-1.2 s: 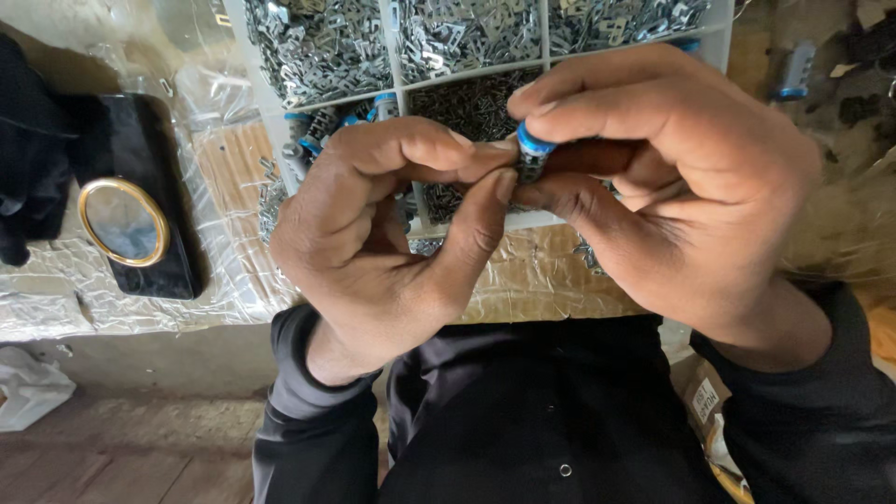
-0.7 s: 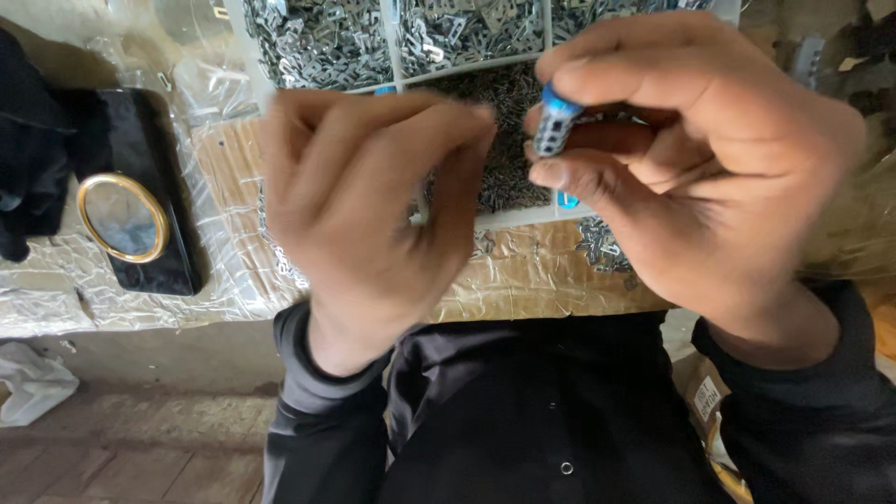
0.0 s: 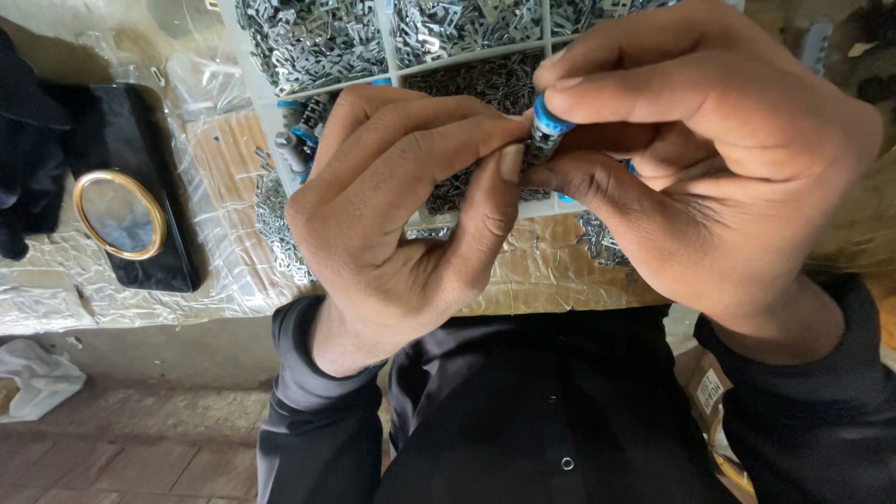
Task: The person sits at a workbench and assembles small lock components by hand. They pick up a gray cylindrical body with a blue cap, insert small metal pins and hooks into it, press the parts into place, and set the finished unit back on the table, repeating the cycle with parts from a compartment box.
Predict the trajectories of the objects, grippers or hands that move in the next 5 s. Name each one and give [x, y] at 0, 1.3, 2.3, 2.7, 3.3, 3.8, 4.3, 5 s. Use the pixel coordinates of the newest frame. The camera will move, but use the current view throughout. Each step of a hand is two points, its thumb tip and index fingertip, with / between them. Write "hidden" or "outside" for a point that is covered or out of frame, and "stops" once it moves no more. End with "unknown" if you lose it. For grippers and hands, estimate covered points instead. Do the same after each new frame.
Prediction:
gray lock cylinder with blue cap: [546, 130] [546, 127] [528, 143] [540, 148] [569, 89] [543, 143] [565, 95] [536, 145]
left hand: [521, 153]/[507, 127] [512, 152]/[496, 140] [513, 162]/[493, 154] [523, 157]/[503, 137] [519, 110]/[498, 98] [517, 157]/[482, 142] [512, 126]/[498, 113] [497, 177]/[477, 173]
right hand: [572, 139]/[580, 90] [561, 137]/[573, 88] [560, 149]/[533, 120] [546, 168]/[551, 108] [559, 138]/[589, 49] [554, 163]/[567, 116] [563, 139]/[592, 61] [554, 164]/[562, 130]

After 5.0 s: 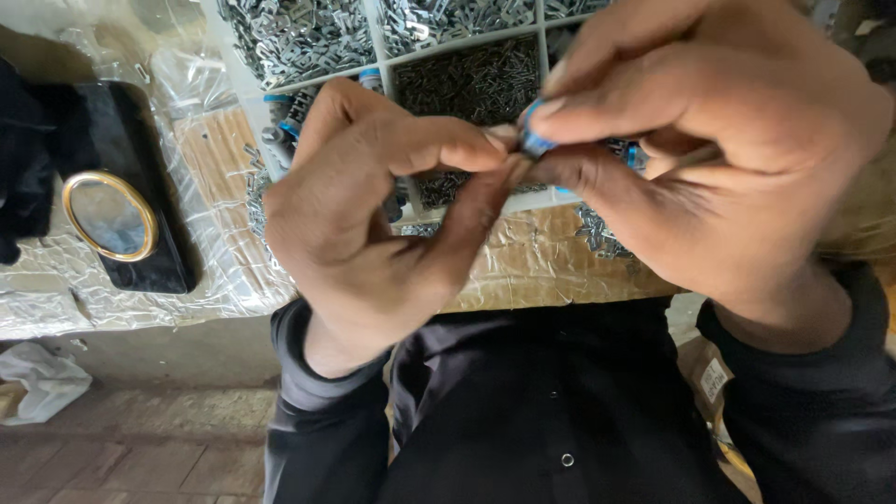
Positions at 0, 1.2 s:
gray lock cylinder with blue cap: [533, 133] [662, 340]
left hand: [493, 168]/[473, 164] [703, 162]/[740, 136]
right hand: [553, 152]/[560, 116] [649, 359]/[677, 331]

